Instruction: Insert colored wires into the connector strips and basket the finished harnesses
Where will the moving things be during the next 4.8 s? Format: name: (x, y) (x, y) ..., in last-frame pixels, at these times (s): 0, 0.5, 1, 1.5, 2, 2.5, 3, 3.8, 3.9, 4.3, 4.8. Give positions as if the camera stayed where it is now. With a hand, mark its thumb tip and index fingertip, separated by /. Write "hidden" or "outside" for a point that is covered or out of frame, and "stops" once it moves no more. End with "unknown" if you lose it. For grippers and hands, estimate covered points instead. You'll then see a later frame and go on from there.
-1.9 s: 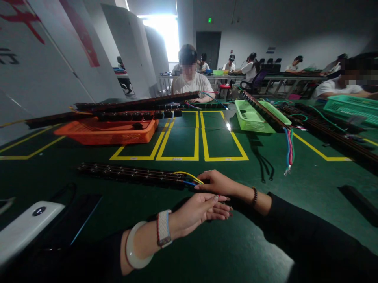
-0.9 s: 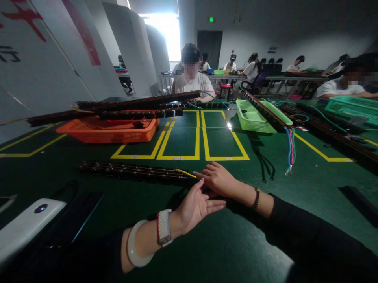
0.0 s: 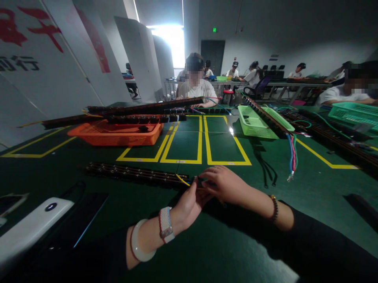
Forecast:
left hand: (199, 178)/(207, 181) (200, 177)/(214, 180) (201, 179)/(210, 180) (201, 177)/(208, 181) (205, 181)/(213, 182) (205, 180)/(212, 180) (204, 179)/(211, 179) (208, 183)/(213, 185) (209, 183)/(214, 185) (206, 181)/(211, 185) (207, 183)/(209, 183)
right hand: (203, 185)/(202, 181) (204, 190)/(201, 195) (205, 193)/(202, 188) (207, 180)/(210, 182) (208, 169)/(208, 169) (213, 187)/(216, 185) (216, 177)/(217, 180) (214, 175)/(217, 178) (214, 173)/(217, 176) (214, 174)/(216, 176) (209, 187)/(212, 182)

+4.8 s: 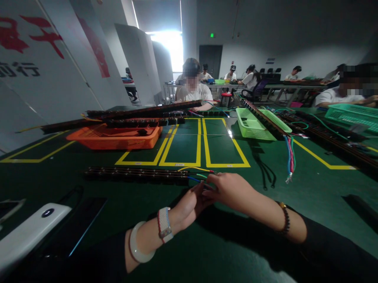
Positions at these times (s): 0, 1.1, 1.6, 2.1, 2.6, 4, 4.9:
left hand: (206, 186)/(208, 186) (216, 194)/(217, 202) (216, 194)/(219, 204) (201, 179)/(211, 182) (201, 181)/(203, 181) (199, 178)/(212, 177) (200, 180)/(206, 183)
right hand: (208, 190)/(211, 185) (206, 174)/(202, 170) (201, 188)/(201, 187) (203, 184)/(199, 180) (202, 192)/(197, 184) (203, 192)/(207, 200) (210, 192)/(208, 187)

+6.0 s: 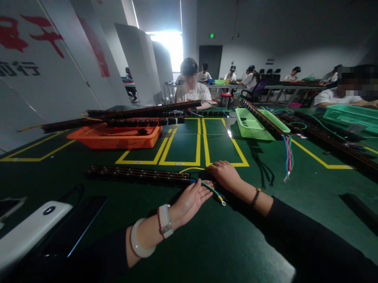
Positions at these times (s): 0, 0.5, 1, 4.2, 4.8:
right hand: (210, 171)/(211, 171) (216, 189)/(213, 189) (213, 181)/(216, 182) (203, 188)/(204, 190) (204, 185)/(202, 184)

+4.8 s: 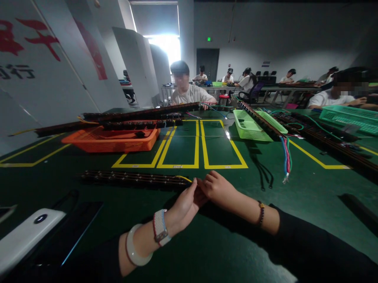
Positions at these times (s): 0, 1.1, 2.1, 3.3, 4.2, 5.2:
right hand: (203, 188)/(201, 187) (212, 190)/(205, 188) (209, 174)/(208, 174) (213, 193)/(216, 193) (214, 178)/(216, 180) (212, 188)/(210, 186)

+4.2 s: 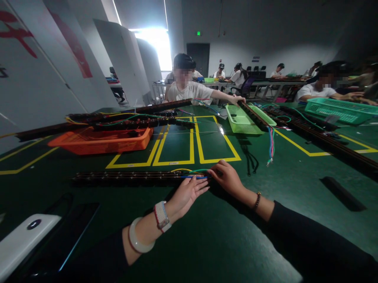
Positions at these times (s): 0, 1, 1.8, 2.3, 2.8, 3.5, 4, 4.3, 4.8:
left hand: (198, 177)/(202, 176) (196, 177)/(202, 180) (202, 180)/(208, 191) (203, 180)/(208, 191) (206, 180)/(209, 190) (194, 173)/(199, 177) (194, 173)/(197, 177) (194, 175)/(201, 176) (192, 172)/(200, 177)
right hand: (209, 171)/(211, 173) (208, 180)/(206, 179) (210, 183)/(203, 179) (212, 167)/(207, 165) (197, 179)/(194, 179) (199, 180)/(193, 175) (197, 183)/(194, 179) (204, 180)/(206, 178) (204, 178)/(206, 179)

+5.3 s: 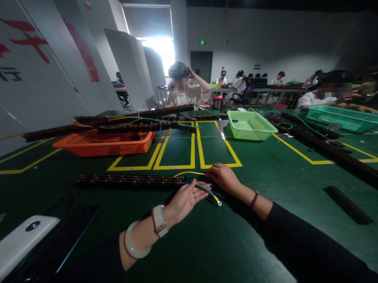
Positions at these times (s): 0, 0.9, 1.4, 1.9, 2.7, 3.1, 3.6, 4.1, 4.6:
black connector strip with colored wires: (137, 181) (137, 181) (137, 180) (137, 181) (137, 181) (138, 181) (135, 183) (133, 182) (173, 163)
left hand: (197, 180)/(204, 184) (198, 182)/(204, 184) (200, 181)/(203, 183) (198, 181)/(204, 187) (201, 183)/(206, 187) (208, 190)/(211, 199) (210, 196)/(211, 219) (215, 210)/(212, 229) (215, 211)/(212, 229)
right hand: (206, 174)/(208, 175) (211, 190)/(219, 190) (214, 189)/(216, 190) (214, 182)/(217, 183) (216, 190)/(209, 189) (215, 185)/(213, 187) (206, 181)/(209, 178) (179, 191)/(180, 178) (216, 164)/(212, 154)

